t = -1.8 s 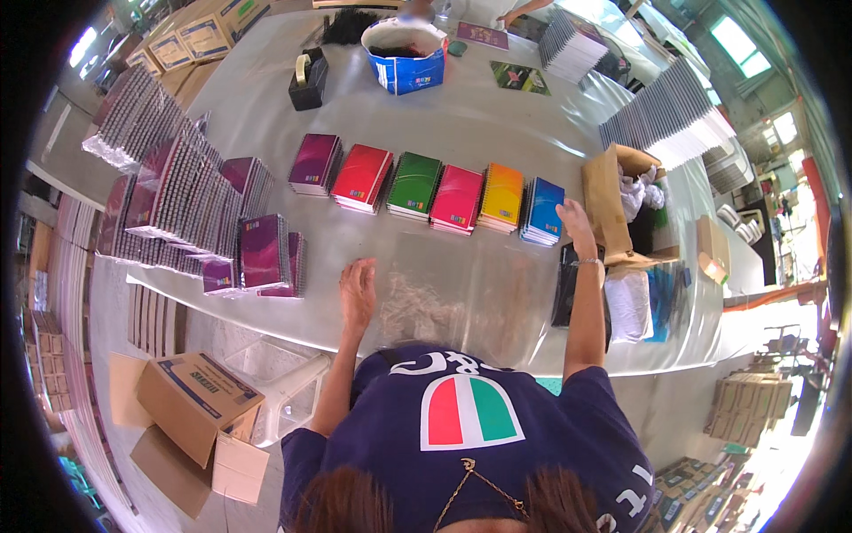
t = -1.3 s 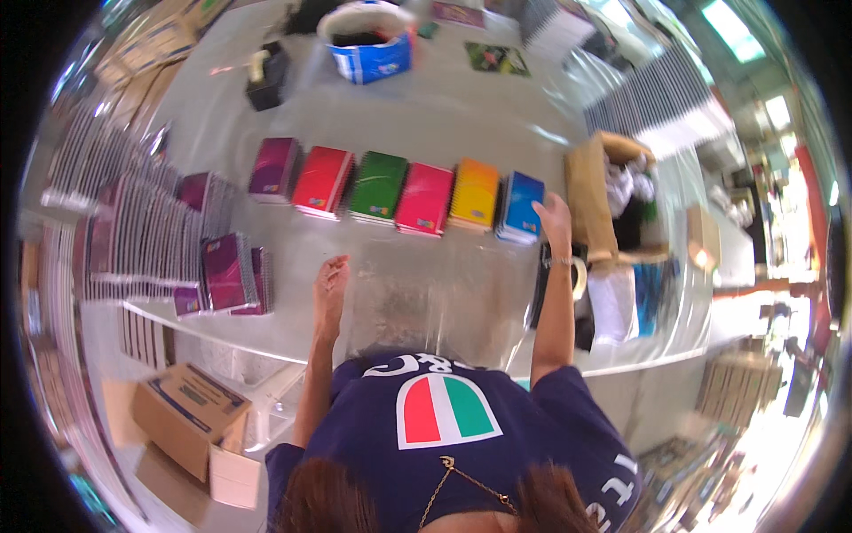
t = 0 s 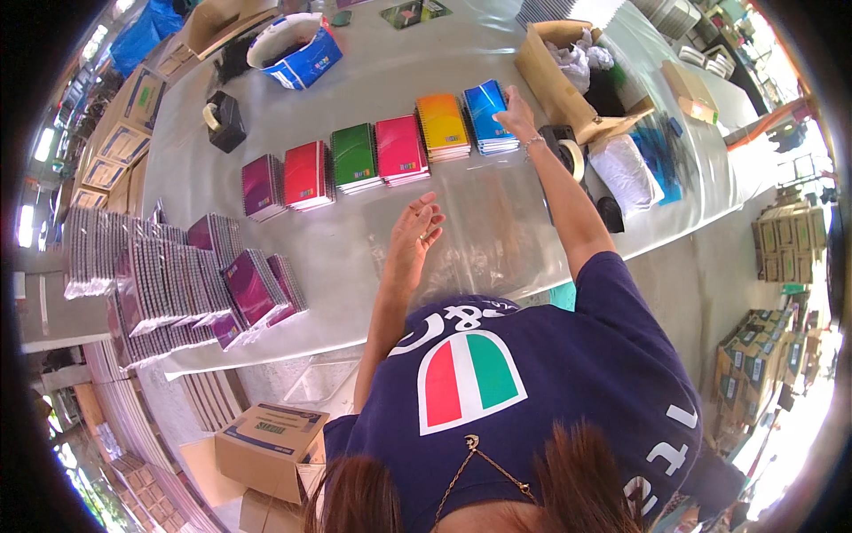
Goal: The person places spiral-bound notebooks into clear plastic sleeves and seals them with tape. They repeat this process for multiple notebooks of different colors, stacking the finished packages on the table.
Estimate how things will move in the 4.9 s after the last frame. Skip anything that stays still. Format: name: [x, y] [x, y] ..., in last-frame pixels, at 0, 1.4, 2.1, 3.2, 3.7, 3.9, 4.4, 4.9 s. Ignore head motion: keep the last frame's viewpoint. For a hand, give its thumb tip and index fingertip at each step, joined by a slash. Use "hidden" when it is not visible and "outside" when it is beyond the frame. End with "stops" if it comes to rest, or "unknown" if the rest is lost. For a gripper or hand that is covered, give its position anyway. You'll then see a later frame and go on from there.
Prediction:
blue spiral notebook: [489, 113] [386, 221] [379, 218] [396, 246] [379, 252] [382, 258] hidden hidden
yellow spiral notebook: [442, 123] [442, 123] [385, 157] [383, 229] [362, 243] [371, 252] [359, 264] [347, 257]
pink spiral notebook: [399, 147] [399, 147] hidden [403, 144] [358, 211] [366, 243] [351, 256] [343, 247]
green spiral notebook: [354, 155] [354, 155] [354, 155] [354, 155] [354, 155] [354, 155] [358, 152] [292, 172]
left hand: [426, 209]/[432, 197] [380, 223]/[384, 218] [365, 214]/[370, 201] [373, 230]/[373, 219] [345, 238]/[358, 220] [364, 240]/[368, 229] [353, 255]/[355, 245] [318, 254]/[340, 235]
right hand: [497, 113]/[505, 93] [453, 118]/[467, 102] [402, 168]/[395, 138] [396, 144]/[419, 106] [365, 195]/[362, 152] [365, 222]/[361, 186] [362, 143]/[363, 119] [302, 153]/[298, 147]

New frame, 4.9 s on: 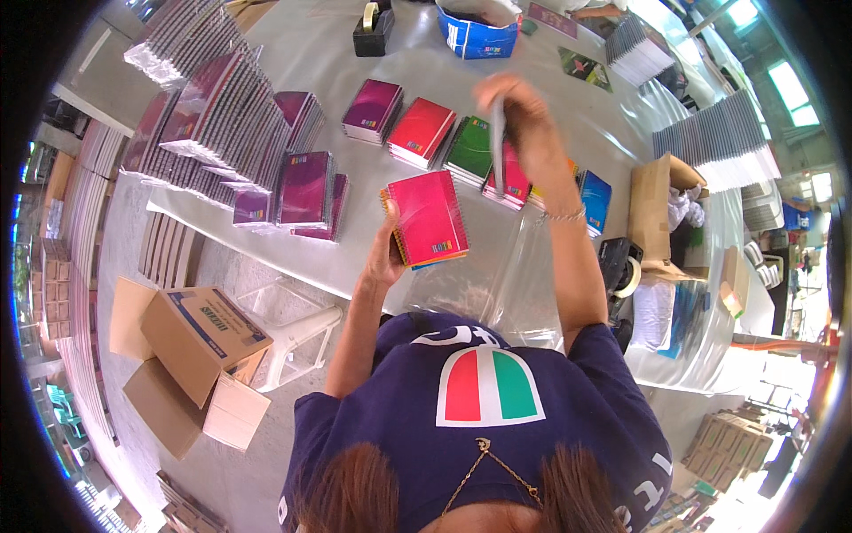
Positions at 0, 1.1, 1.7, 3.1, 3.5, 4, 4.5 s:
blue spiral notebook: hidden hidden hidden hidden [498, 290] [480, 295] [480, 298]
pink spiral notebook: [427, 217] [403, 224] hidden [489, 280] hidden hidden hidden
green spiral notebook: [498, 140] [412, 217] [425, 261] [457, 304] hidden hidden hidden
red spiral notebook: [422, 128] [426, 109] [407, 234] hidden hidden hidden hidden
purple spiral notebook: [371, 105] [371, 105] [371, 105] [453, 269] hidden hidden hidden
left hand: [397, 205]/[420, 202] [381, 209]/[402, 201] [402, 226]/[413, 222] [457, 254]/[467, 265] [475, 287]/[468, 254] [479, 299]/[473, 247] [467, 297]/[472, 243]
right hand: [484, 123]/[482, 114] [452, 168]/[429, 145] [410, 233]/[404, 225] [489, 308]/[488, 280] [501, 303]/[529, 273] [482, 302]/[513, 263] [488, 310]/[506, 270]

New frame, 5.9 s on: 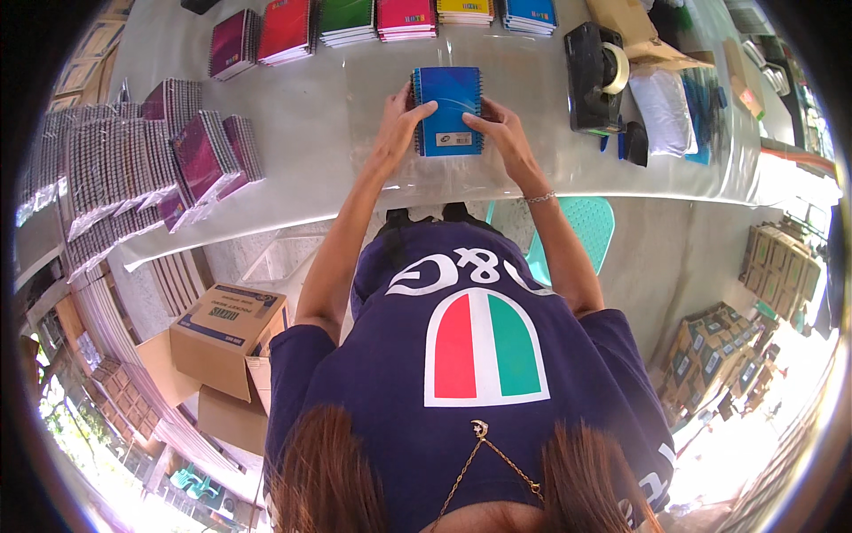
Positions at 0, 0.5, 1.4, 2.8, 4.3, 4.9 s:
left hand: [437, 101]/[417, 84] [431, 97]/[414, 82] [392, 139]/[375, 123] [418, 157]/[407, 137] [388, 107]/[383, 106] [395, 84]/[399, 82]
right hand: [466, 114]/[466, 101] [465, 106]/[472, 101] [515, 143]/[528, 127] [506, 164]/[496, 136] [516, 105]/[521, 97] [503, 89]/[501, 87]

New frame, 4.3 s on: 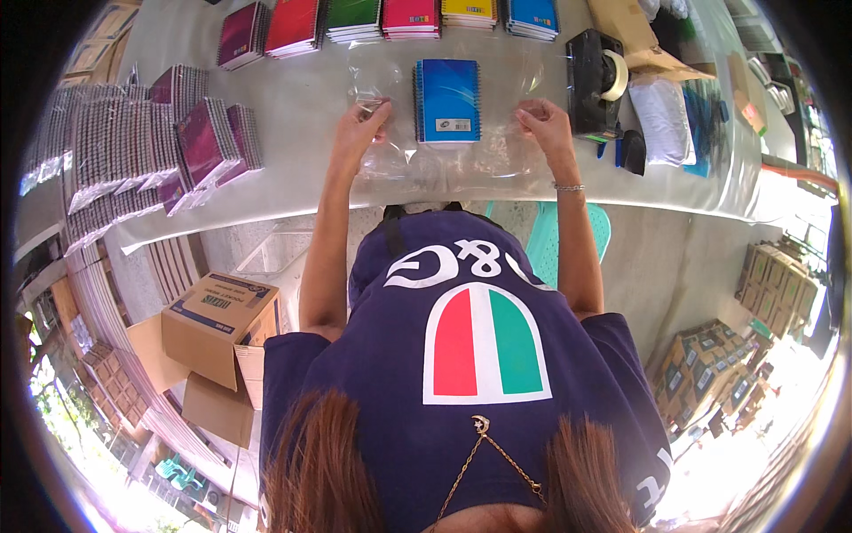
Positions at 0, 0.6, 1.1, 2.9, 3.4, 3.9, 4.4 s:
left hand: [389, 104]/[385, 103] [397, 82]/[402, 80] [407, 86]/[400, 86] [447, 136]/[451, 83] [455, 138]/[453, 85] [455, 127]/[453, 68] [434, 116]/[434, 87]
right hand: [516, 109]/[522, 102] [503, 91]/[501, 90] [502, 92]/[502, 98] [466, 93]/[469, 91] [469, 96]/[466, 97] [456, 120]/[457, 81] [444, 118]/[445, 73]

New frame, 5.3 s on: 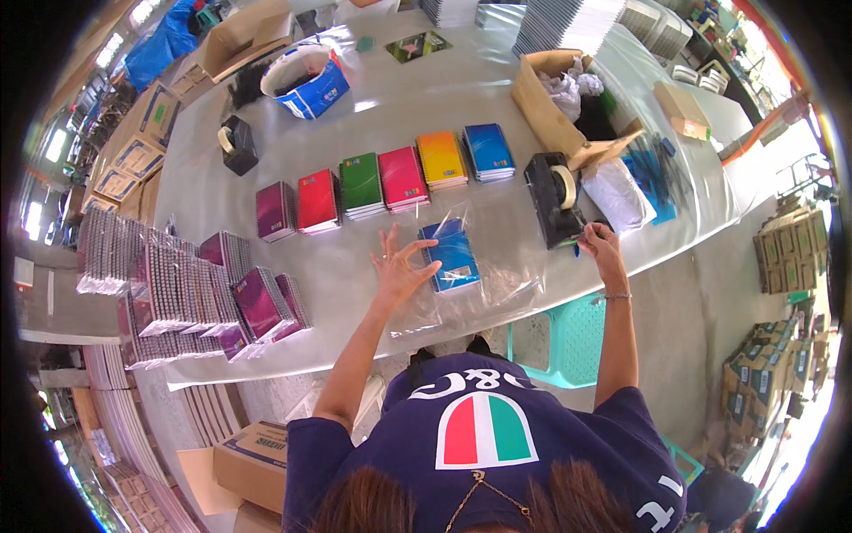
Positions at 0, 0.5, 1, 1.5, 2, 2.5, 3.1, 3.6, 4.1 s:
blue spiral notebook: [449, 255] [448, 253] [448, 254] [442, 254] [447, 269] [443, 280] stops
piece of clear tape: [578, 240] [563, 246] [440, 245] [448, 244] hidden hidden hidden hidden hidden
left hand: [438, 267]/[429, 243] [438, 268]/[428, 243] [439, 268]/[432, 242] [425, 262]/[409, 249] [434, 270]/[413, 243] [427, 287]/[394, 241] [420, 284]/[411, 257] [446, 276]/[409, 251] [436, 277]/[426, 254]
right hand: [581, 227]/[578, 229] [555, 255]/[557, 253] [436, 253]/[445, 250] [448, 244]/[460, 234] [453, 266]/[459, 218] [460, 278]/[455, 235] [484, 240]/[483, 230] [461, 285]/[465, 242] [457, 280]/[448, 248]

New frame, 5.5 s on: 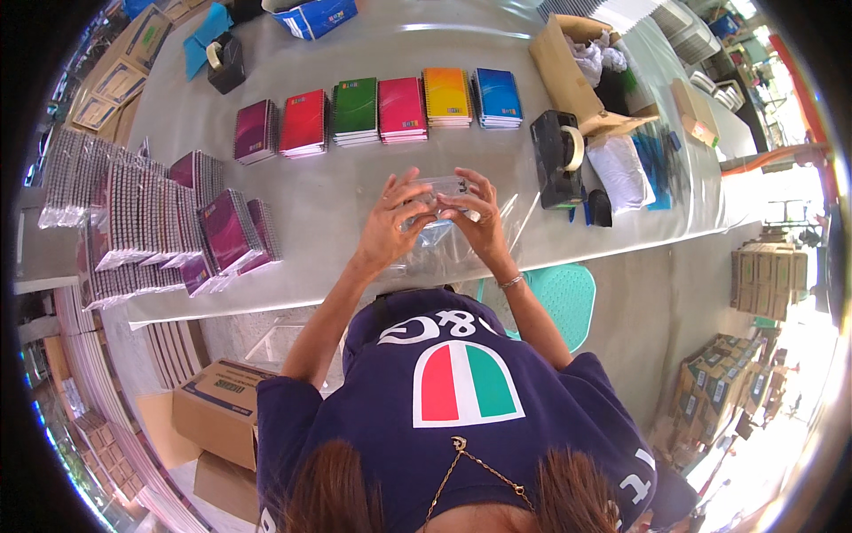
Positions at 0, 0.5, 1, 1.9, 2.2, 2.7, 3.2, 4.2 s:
piece of clear tape: hidden [571, 197] [572, 227] [438, 213] [438, 218] hidden hidden hidden
left hand: [428, 215]/[433, 202] [424, 218]/[434, 212] [425, 222]/[434, 216] [432, 224]/[441, 207] [427, 231]/[451, 191] [452, 214]/[459, 155] [439, 223]/[419, 176] [406, 164]/[423, 137]
right hand: [446, 217]/[447, 193] [577, 186]/[575, 190] [580, 221]/[578, 221] [445, 206]/[448, 222] [444, 210]/[449, 225] [428, 241]/[420, 246] [449, 214]/[460, 162] [484, 161]/[471, 146]

